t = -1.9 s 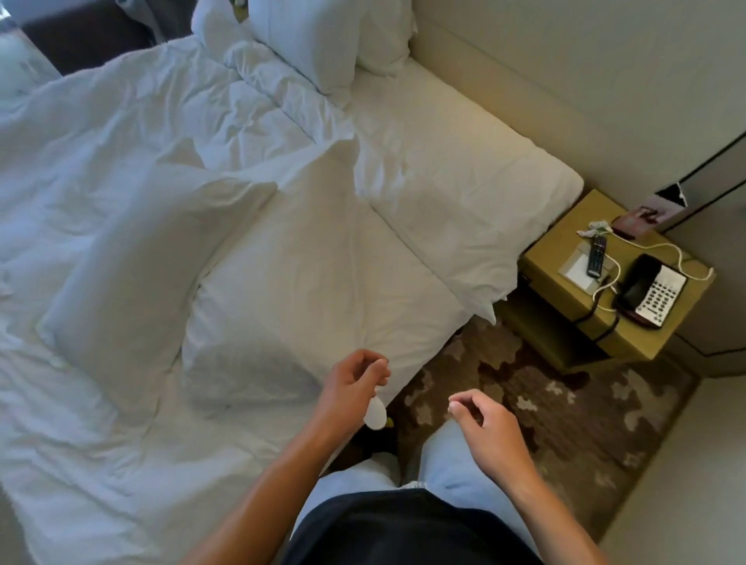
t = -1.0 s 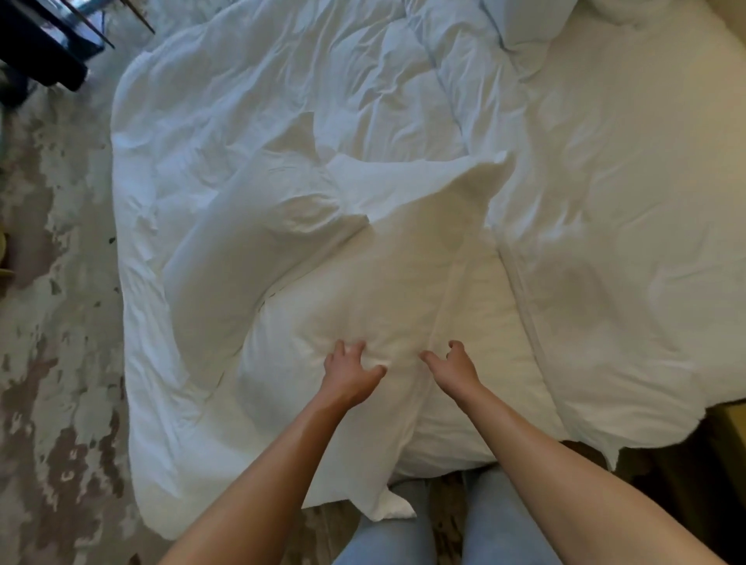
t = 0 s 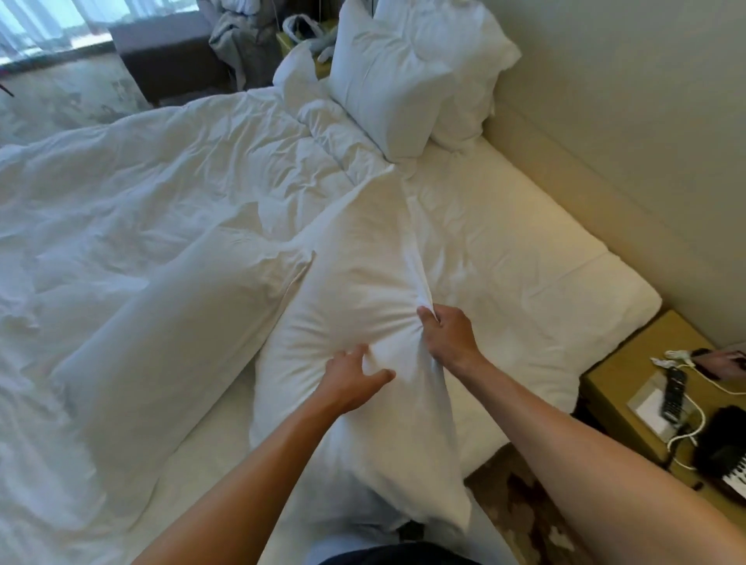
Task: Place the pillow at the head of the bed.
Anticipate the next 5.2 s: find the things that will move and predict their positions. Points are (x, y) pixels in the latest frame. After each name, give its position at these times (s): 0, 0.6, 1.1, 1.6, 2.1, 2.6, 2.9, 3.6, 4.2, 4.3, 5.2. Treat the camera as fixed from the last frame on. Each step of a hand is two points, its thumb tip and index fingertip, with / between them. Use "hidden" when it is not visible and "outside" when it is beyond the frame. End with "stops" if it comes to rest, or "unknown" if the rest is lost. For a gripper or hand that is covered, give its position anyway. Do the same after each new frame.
large white pillow: (356, 350) (448, 370) (457, 372) (457, 373) (470, 366) (502, 341) (487, 362) (479, 367) (489, 377) (490, 376) (534, 340)
left hand: (393, 370)/(363, 347) (468, 290)/(481, 248) (470, 299)/(472, 300) (460, 300)/(466, 297) (463, 263)/(459, 274) (465, 249)/(454, 272) (467, 298)/(460, 314) (424, 319)/(412, 336) (430, 309)/(426, 327) (429, 313)/(425, 326) (484, 233)/(480, 259)
right hand: (421, 308)/(429, 333) (504, 314)/(520, 350) (535, 384)/(530, 397) (553, 387)/(539, 399) (599, 360)/(581, 363) (643, 309)/(626, 323) (582, 359)/(588, 362) (600, 373)/(617, 396) (632, 404)/(640, 415) (641, 404)/(647, 421) (699, 325)/(690, 340)

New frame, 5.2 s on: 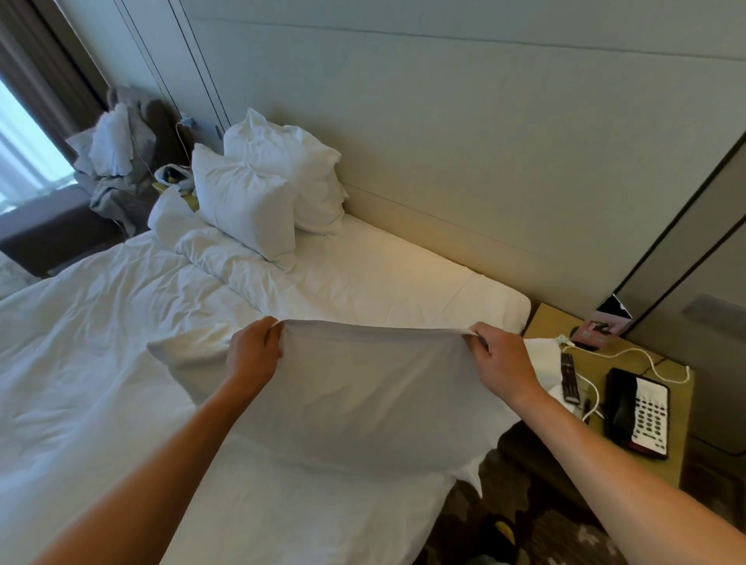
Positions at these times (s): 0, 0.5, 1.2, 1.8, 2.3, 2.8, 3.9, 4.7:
large white pillow: (367, 394) (495, 293) (503, 213) (459, 218) (453, 224) (453, 222) (424, 207) (420, 185)
left hand: (274, 324)/(278, 346) (380, 195)/(384, 218) (427, 131)/(431, 148) (412, 171)/(411, 182) (399, 179)/(400, 186) (399, 180)/(397, 187) (360, 157)/(363, 165) (364, 128)/(365, 135)
right hand: (468, 335)/(466, 350) (578, 213)/(584, 230) (586, 165)/(580, 177) (522, 202)/(522, 211) (518, 210)/(517, 217) (521, 204)/(521, 209) (477, 186)/(474, 195) (470, 159)/(464, 166)

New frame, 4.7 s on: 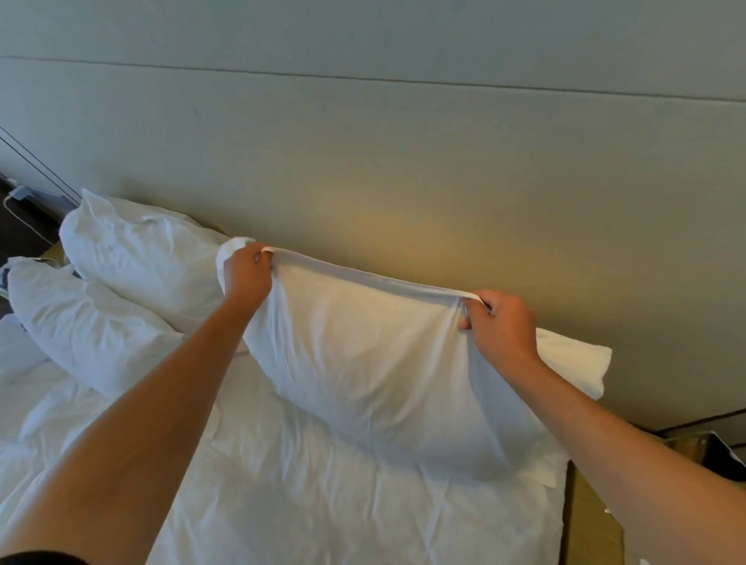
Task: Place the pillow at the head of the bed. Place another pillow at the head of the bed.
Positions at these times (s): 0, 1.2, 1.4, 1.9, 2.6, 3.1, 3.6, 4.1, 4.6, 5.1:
large white pillow: (390, 361) (379, 308) stops
left hand: (260, 253)/(267, 258) (482, 441)/(452, 419) (523, 537)/(492, 510) outside unknown
right hand: (475, 302)/(468, 322) (562, 431)/(543, 383) (598, 516)/(582, 459) outside unknown

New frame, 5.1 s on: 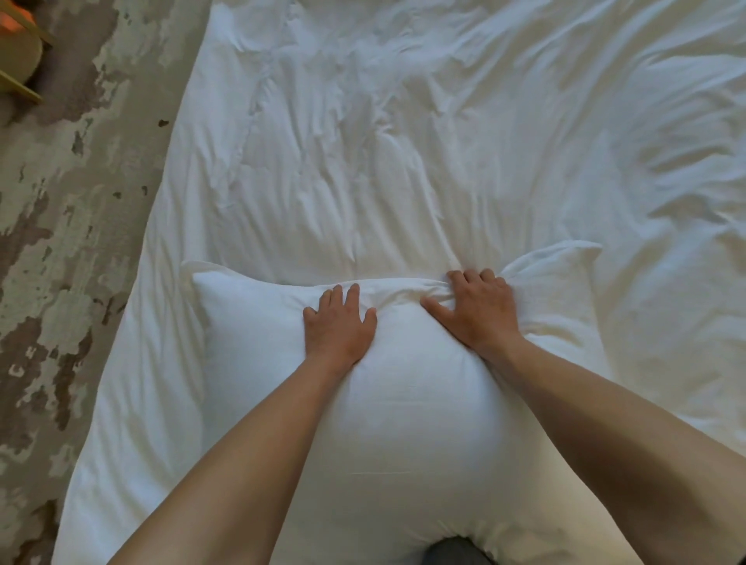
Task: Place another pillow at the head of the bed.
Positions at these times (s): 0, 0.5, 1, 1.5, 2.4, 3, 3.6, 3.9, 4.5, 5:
smaller white pillow: (396, 402) (399, 430) outside outside outside outside hidden hidden hidden hidden
left hand: (369, 309)/(351, 287) (367, 388)/(357, 355) outside outside outside outside unknown
right hand: (427, 299)/(454, 287) (458, 382)/(492, 378) outside outside outside unknown

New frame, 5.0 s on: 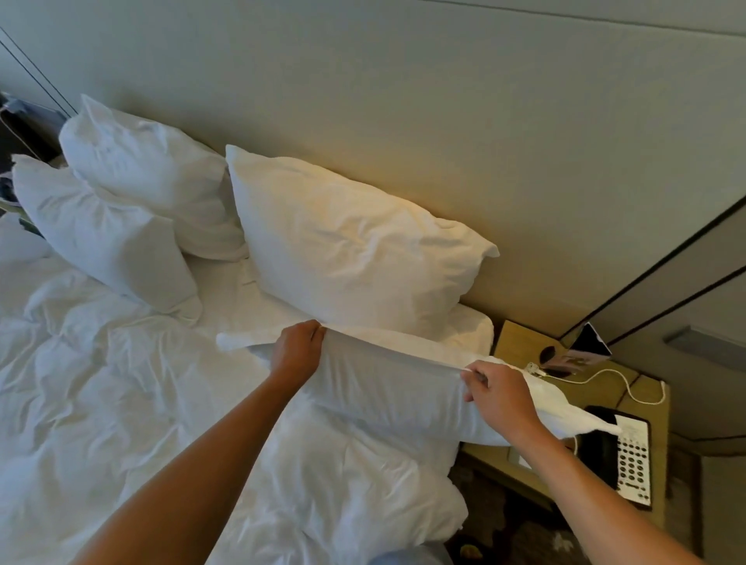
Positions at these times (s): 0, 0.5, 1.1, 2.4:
smaller white pillow: (396, 384) (318, 352) (272, 327) (298, 305)
left hand: (316, 325)/(318, 342) (244, 293)/(245, 310) (216, 260)/(208, 249) (333, 326)/(292, 309)
right hand: (463, 371)/(459, 387) (376, 335)/(373, 349) (325, 288)/(322, 303) (354, 273)/(362, 281)

